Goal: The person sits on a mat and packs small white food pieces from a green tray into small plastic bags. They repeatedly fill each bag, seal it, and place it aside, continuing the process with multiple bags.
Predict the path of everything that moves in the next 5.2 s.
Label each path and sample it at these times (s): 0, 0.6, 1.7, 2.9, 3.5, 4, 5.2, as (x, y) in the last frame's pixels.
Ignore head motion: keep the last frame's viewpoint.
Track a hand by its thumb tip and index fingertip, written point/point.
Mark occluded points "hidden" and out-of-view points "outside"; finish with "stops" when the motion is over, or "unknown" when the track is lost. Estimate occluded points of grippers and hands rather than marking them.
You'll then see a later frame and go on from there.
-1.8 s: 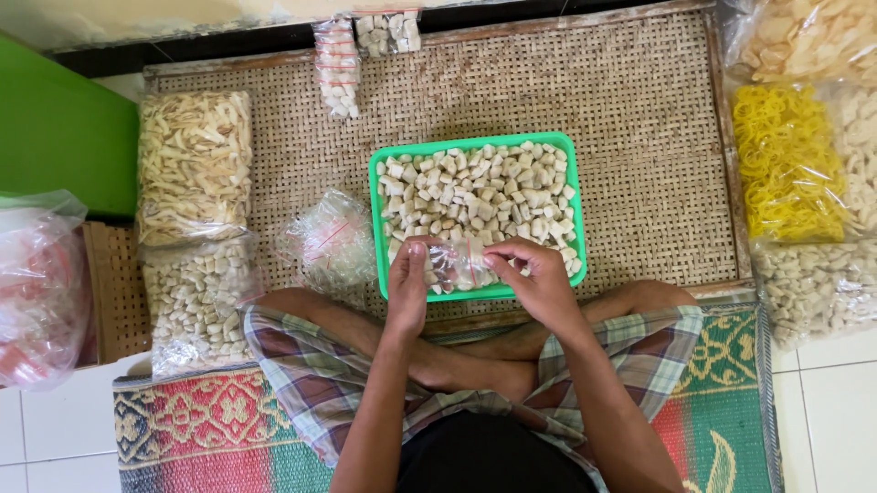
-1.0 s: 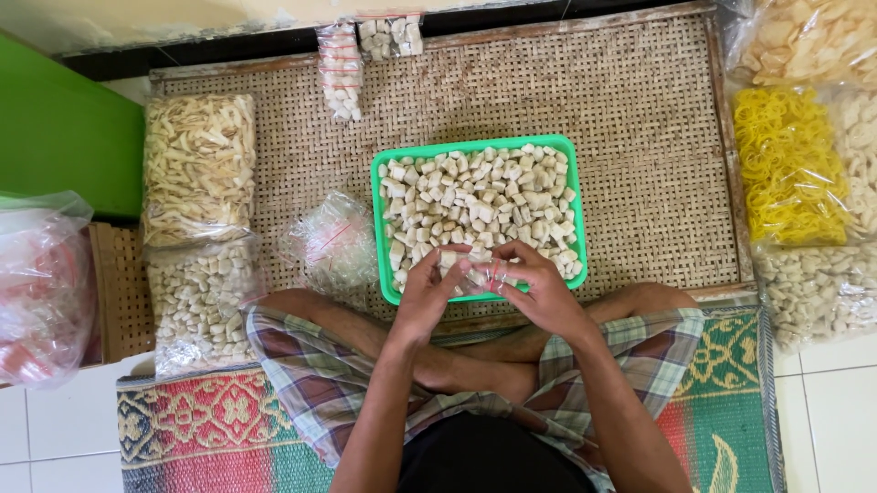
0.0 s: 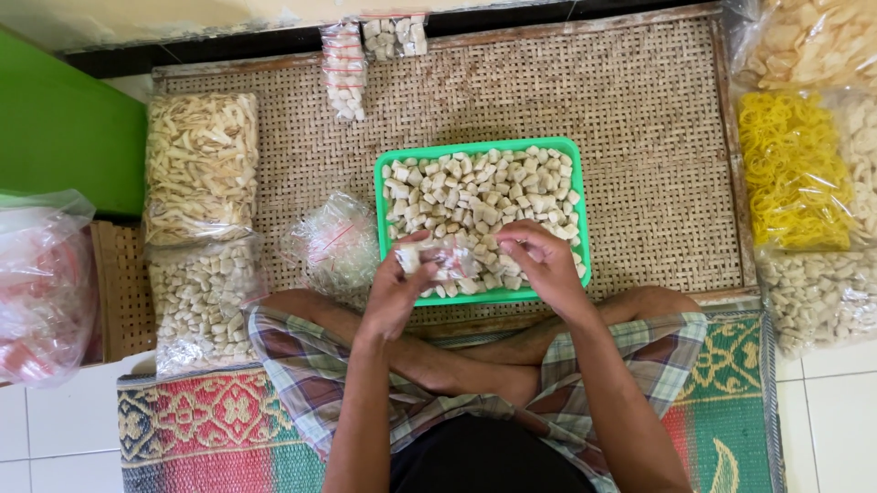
small clear zip bag with red stripe: (438, 259) (411, 247) (450, 251) (460, 263) (463, 262) (466, 262) (405, 251)
left hand: (435, 268)/(426, 232) (384, 244)/(392, 223) (420, 246)/(425, 227) (461, 251)/(459, 243) (464, 249)/(462, 249) (455, 255)/(461, 245) (379, 235)/(394, 236)
right hand: (503, 245)/(490, 237) (466, 245)/(462, 234) (483, 256)/(487, 242) (487, 265)/(472, 255) (483, 274)/(466, 270) (485, 269)/(468, 262) (448, 264)/(448, 256)

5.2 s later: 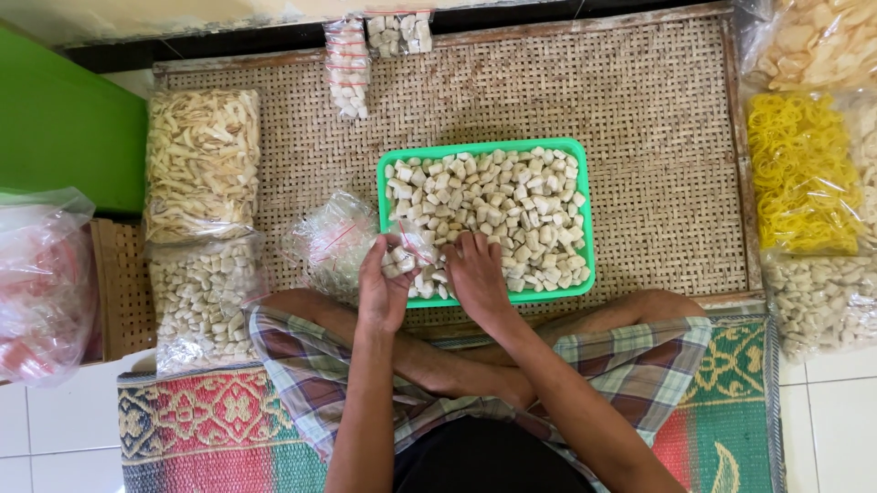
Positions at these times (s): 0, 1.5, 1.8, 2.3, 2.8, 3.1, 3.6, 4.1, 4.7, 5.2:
small clear zip bag with red stripe: (407, 253) (470, 264) (475, 266) (472, 271) (479, 275) (480, 280) (479, 291) (478, 288) (457, 275) (438, 268)
left hand: (381, 238)/(396, 238) (478, 257)/(472, 241) (491, 262)/(477, 246) (470, 245)/(476, 247) (484, 264)/(486, 246) (487, 268)/(491, 251) (500, 280)/(500, 267) (492, 273)/(494, 260) (449, 267)/(447, 245) (425, 253)/(425, 243)
right hand: (451, 266)/(450, 258) (498, 263)/(503, 250) (497, 263)/(505, 254) (505, 271)/(505, 263) (507, 273)/(510, 267) (506, 275)/(512, 273) (504, 288)/(509, 288) (510, 284)/(502, 292) (480, 279)/(463, 265) (479, 266)/(466, 252)

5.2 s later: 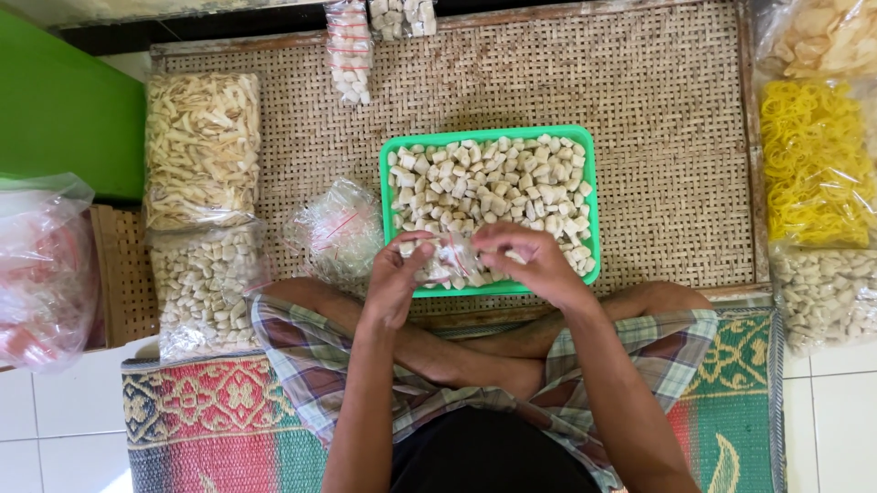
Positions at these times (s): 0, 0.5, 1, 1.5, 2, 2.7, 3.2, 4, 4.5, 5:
small clear zip bag with red stripe: (441, 259) (420, 260) (419, 255) (435, 252) (472, 267) (493, 289) (491, 295) (478, 315) (443, 294) (404, 278)
small white food piece: hidden hidden hidden (477, 225) (505, 261) hidden hidden hidden hidden hidden
left hand: (429, 244)/(429, 233) (394, 248)/(399, 241) (395, 244)/(401, 236) (410, 243)/(410, 236) (480, 267)/(463, 239) (496, 264)/(503, 260) (509, 294)/(503, 268) (493, 315)/(497, 291) (453, 283)/(458, 274) (412, 261)/(419, 252)
right hand: (483, 258)/(470, 243) (418, 168)/(404, 158) (407, 171)/(400, 160) (479, 230)/(481, 213) (502, 272)/(511, 261) (527, 285)/(527, 276) (528, 289)/(527, 289) (507, 302)/(505, 304) (483, 258)/(467, 257) (436, 159)/(434, 157)

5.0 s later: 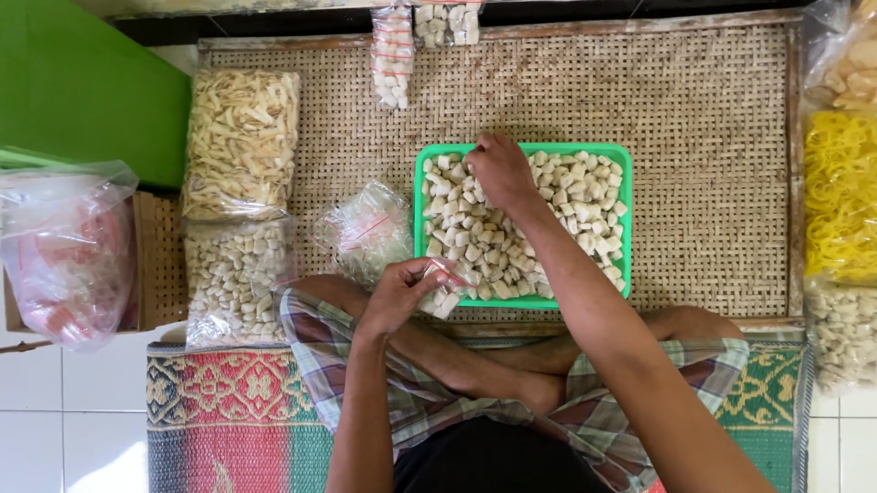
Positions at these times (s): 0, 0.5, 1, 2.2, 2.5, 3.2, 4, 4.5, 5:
small clear zip bag with red stripe: (441, 288) (466, 280) (511, 304) (526, 311) (528, 314) (529, 316) (533, 318) (530, 309) (525, 305)
small white food piece: hidden (507, 242) (527, 283) (546, 306) hidden hidden hidden hidden hidden
left hand: (451, 271)/(457, 263) (469, 262)/(475, 256) (523, 291)/(531, 281) (531, 295)/(549, 279) (542, 297)/(552, 290) (543, 288)/(550, 288) (542, 285)/(554, 287) (535, 278)/(546, 284) (527, 296)/(527, 279)
right hand: (472, 168)/(471, 166) (516, 244)/(511, 234) (534, 284)/(531, 282) (555, 306)/(552, 304) (557, 308)/(549, 305) (571, 311)/(543, 298) (553, 319)/(565, 317) (551, 293)/(544, 288) (550, 288)/(545, 289)

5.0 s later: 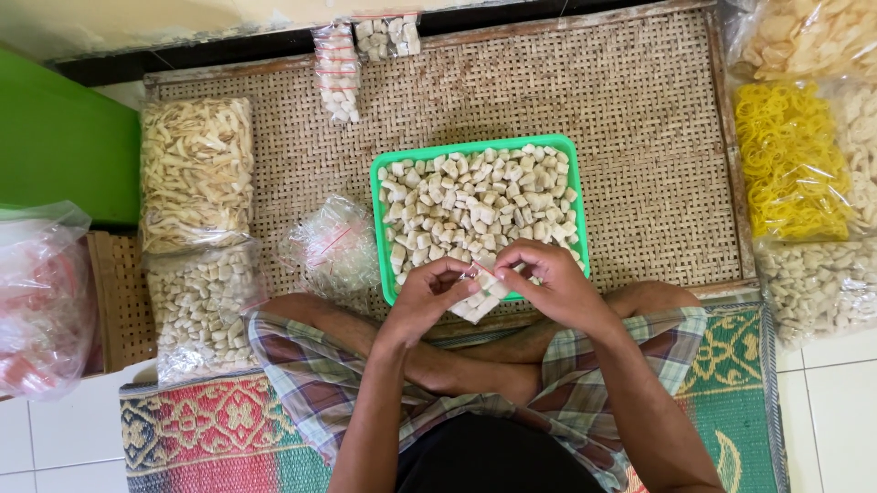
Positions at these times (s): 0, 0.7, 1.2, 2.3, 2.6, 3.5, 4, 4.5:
small clear zip bag with red stripe: (478, 293) (394, 268) (376, 263) (395, 269) (404, 268) (439, 273) (399, 251) (399, 250)
left hand: (480, 284)/(479, 268) (376, 258)/(377, 257) (359, 249)/(361, 252) (374, 252)/(377, 256) (383, 255)/(386, 258) (424, 250)/(429, 247) (374, 240)/(376, 238) (372, 240)/(377, 234)
right hand: (498, 273)/(495, 276) (486, 245)/(482, 241) (446, 254)/(447, 248) (450, 253)/(449, 244) (444, 185)/(438, 173) (476, 244)/(473, 230) (458, 236)/(455, 231) (449, 269)/(447, 262)

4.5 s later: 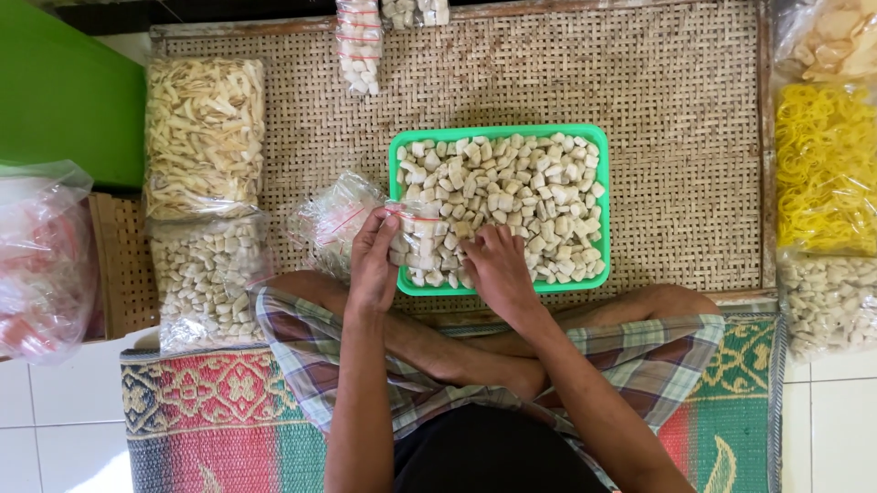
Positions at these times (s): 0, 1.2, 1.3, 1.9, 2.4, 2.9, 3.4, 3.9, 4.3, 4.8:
small clear zip bag with red stripe: (418, 236) (425, 239) (424, 243) (430, 247) (421, 243) (429, 248) (468, 261) (491, 269) (493, 270) (498, 267)
left hand: (391, 224)/(396, 217) (403, 226)/(408, 216) (403, 224)/(409, 215) (405, 220)/(419, 216) (395, 218)/(407, 216) (402, 222)/(413, 224) (459, 235)/(469, 231) (495, 247)/(504, 237) (496, 239)/(510, 236) (503, 232)/(513, 239)
right hand: (467, 259)/(465, 251) (446, 275)/(454, 276) (450, 272)/(456, 274) (450, 275)/(457, 274) (448, 268)/(451, 271) (465, 256)/(466, 251) (490, 248)/(496, 229) (506, 250)/(505, 239) stops

